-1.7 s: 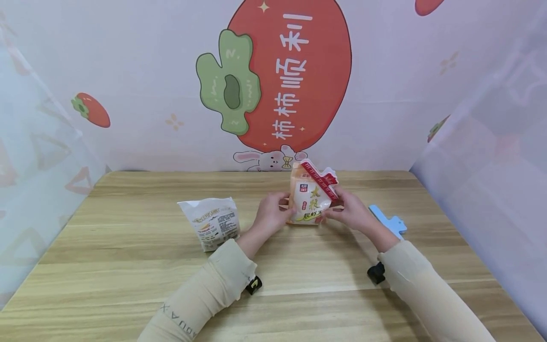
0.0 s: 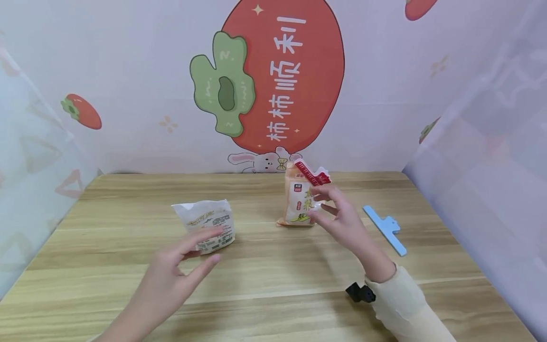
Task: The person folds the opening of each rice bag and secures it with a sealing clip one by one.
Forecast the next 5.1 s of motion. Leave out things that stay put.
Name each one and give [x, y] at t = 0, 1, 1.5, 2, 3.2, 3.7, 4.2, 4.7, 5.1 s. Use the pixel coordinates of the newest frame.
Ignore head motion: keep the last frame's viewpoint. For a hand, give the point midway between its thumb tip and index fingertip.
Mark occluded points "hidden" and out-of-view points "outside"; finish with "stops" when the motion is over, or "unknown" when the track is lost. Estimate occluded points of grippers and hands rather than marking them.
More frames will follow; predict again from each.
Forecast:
white rice bag: [207, 222] [207, 222] [207, 222] [207, 226] [216, 228] [226, 233] [241, 239] [252, 244] [259, 253]
left hand: [221, 245] [175, 222] [188, 226] [194, 233] [204, 235] [214, 240] [229, 246] [238, 252] [244, 262]
right hand: [310, 202] [254, 215] [234, 219] [228, 222] [235, 228] [244, 234] [260, 242] [270, 250] [276, 258]

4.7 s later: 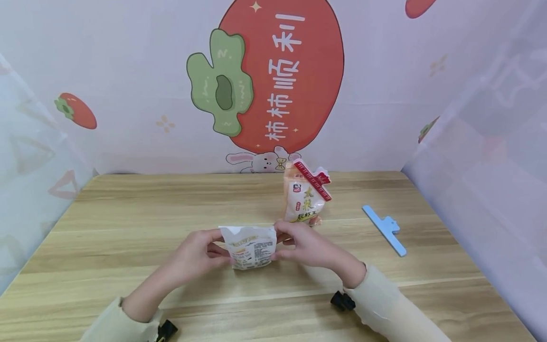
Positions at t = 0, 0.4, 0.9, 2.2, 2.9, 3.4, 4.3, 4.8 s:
white rice bag: [250, 246] [258, 255] [266, 264] stops
left hand: [236, 254] [242, 263] [250, 272] [265, 248] [261, 239] stops
right hand: [269, 252] [275, 260] [282, 268] [274, 247] [270, 246] [269, 249] [266, 245] [272, 248]

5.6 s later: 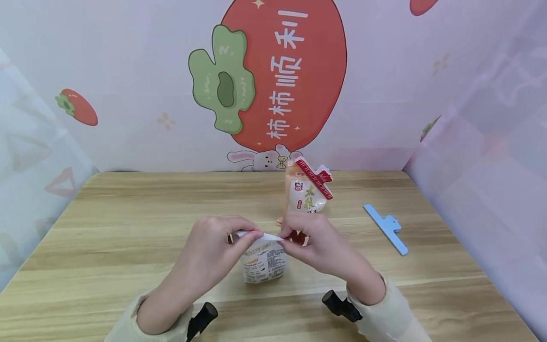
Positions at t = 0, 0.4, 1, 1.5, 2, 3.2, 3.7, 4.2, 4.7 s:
right hand: [280, 246] [277, 244] [277, 252] [279, 251] [279, 243] [272, 247] [270, 248] [271, 247] [257, 239]

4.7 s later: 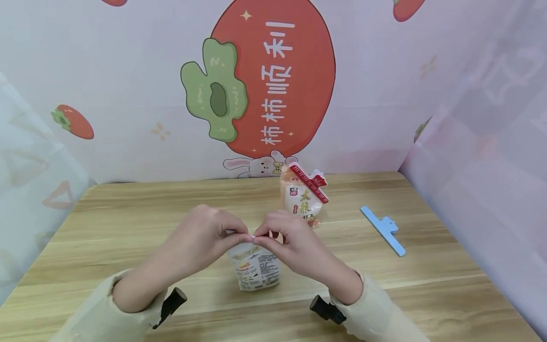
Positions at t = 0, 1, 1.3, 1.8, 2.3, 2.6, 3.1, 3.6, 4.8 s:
right hand: [252, 245] [270, 249] [302, 224] [348, 202] [378, 194] [381, 201] [384, 214] [383, 221] [383, 222]

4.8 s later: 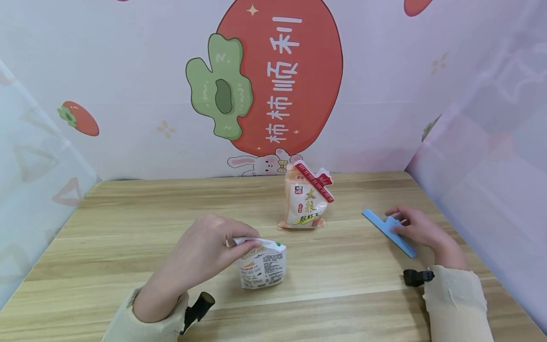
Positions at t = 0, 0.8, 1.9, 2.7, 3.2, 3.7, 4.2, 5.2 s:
blue sealing clip: [390, 232] [390, 231] [371, 224] [338, 227] [323, 238] [311, 242] [307, 249] [303, 250]
right hand: [390, 223] [390, 222] [374, 218] [341, 223] [326, 234] [316, 239] [313, 243] [310, 246]

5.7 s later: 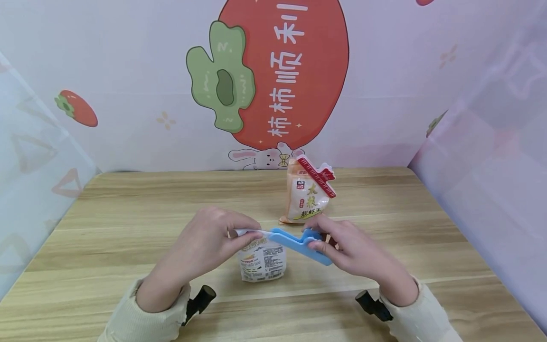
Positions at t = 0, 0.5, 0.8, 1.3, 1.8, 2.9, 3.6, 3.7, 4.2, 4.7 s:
blue sealing clip: [301, 244] [297, 244] [294, 244] [293, 243] [292, 243] [276, 239] [269, 239] [268, 239] [261, 236] [252, 235]
left hand: [262, 238] [262, 238] [262, 238] [260, 241] [239, 236] [237, 236] [235, 240] [235, 242] [232, 247] [234, 249]
right hand: [307, 241] [302, 240] [301, 240] [299, 240] [299, 240] [283, 234] [278, 235] [278, 234] [271, 232] [262, 231]

